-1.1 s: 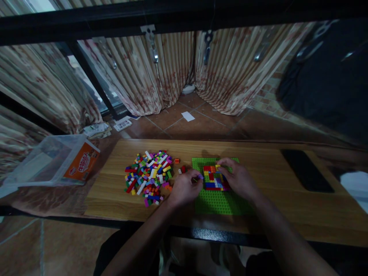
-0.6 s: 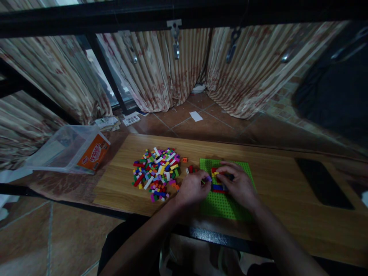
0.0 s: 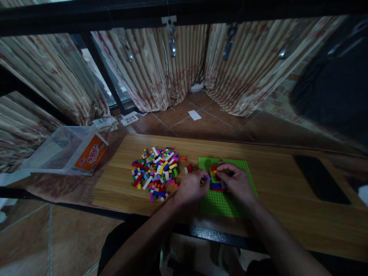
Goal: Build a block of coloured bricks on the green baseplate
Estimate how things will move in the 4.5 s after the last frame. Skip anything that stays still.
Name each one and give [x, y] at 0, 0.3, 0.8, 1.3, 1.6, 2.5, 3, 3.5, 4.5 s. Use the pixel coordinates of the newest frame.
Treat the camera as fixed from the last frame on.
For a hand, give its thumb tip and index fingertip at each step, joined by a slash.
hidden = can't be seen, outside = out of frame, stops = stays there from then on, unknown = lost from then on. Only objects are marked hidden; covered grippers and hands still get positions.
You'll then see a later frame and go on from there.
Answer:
long white brick: [170, 156] [170, 156] [170, 156] [170, 156] hidden hidden [203, 169] [213, 182] [236, 166]
left hand: [207, 181]/[210, 181] [206, 180]/[210, 178] [206, 178]/[210, 175] [180, 170]/[183, 169] [174, 165]/[178, 160] [164, 161]/[167, 159] [202, 164]/[200, 171] [213, 171]/[209, 183] [202, 166]/[204, 172]
right hand: [217, 171]/[217, 170] [216, 171]/[217, 168] [221, 166]/[221, 163] [222, 166]/[221, 166] [223, 167]/[221, 167] [222, 167]/[220, 167] [217, 170]/[214, 170] [210, 183]/[215, 188] [237, 167]/[237, 167]

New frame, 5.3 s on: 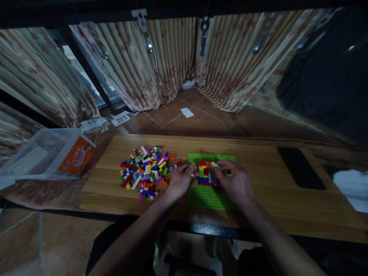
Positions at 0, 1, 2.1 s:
right hand: [218, 167]/[217, 166] [215, 165]/[211, 162] [211, 168]/[208, 162]

